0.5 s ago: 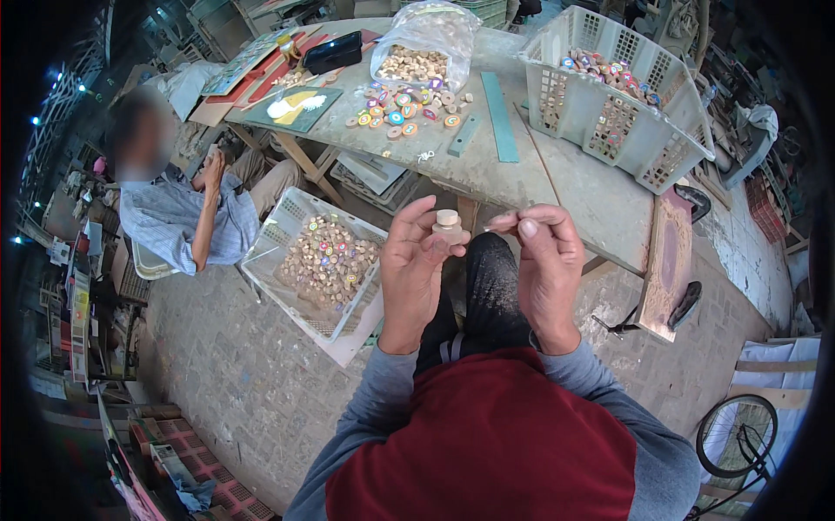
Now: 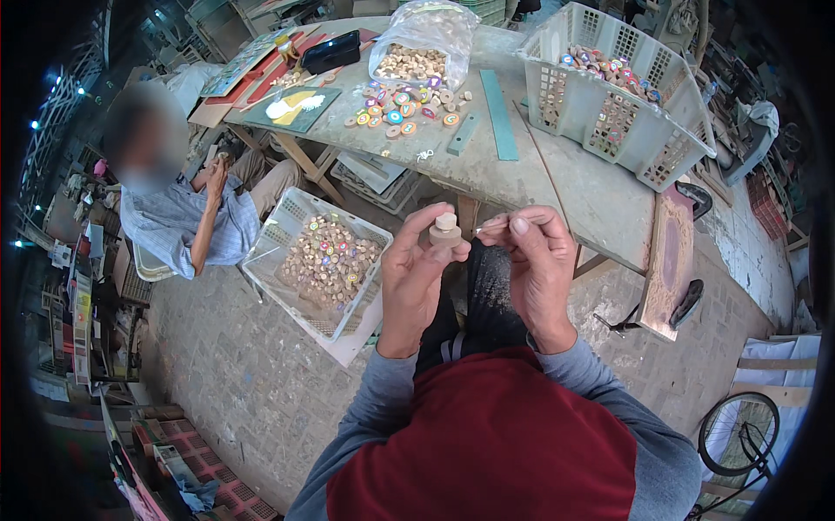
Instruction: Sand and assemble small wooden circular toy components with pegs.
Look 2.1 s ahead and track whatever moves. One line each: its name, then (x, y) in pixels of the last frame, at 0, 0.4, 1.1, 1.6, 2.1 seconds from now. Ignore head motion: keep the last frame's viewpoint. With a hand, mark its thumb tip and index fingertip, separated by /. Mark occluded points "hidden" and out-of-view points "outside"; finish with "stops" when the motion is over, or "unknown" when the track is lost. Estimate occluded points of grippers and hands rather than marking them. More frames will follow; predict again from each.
left hand: (447, 247)/(437, 200) (455, 250)/(443, 206) (468, 253)/(452, 206) (464, 250)/(443, 207) (442, 245)/(436, 203)
right hand: (519, 222)/(512, 215) (513, 221)/(506, 216) (496, 228)/(496, 220) (497, 235)/(500, 227) (515, 227)/(517, 220)

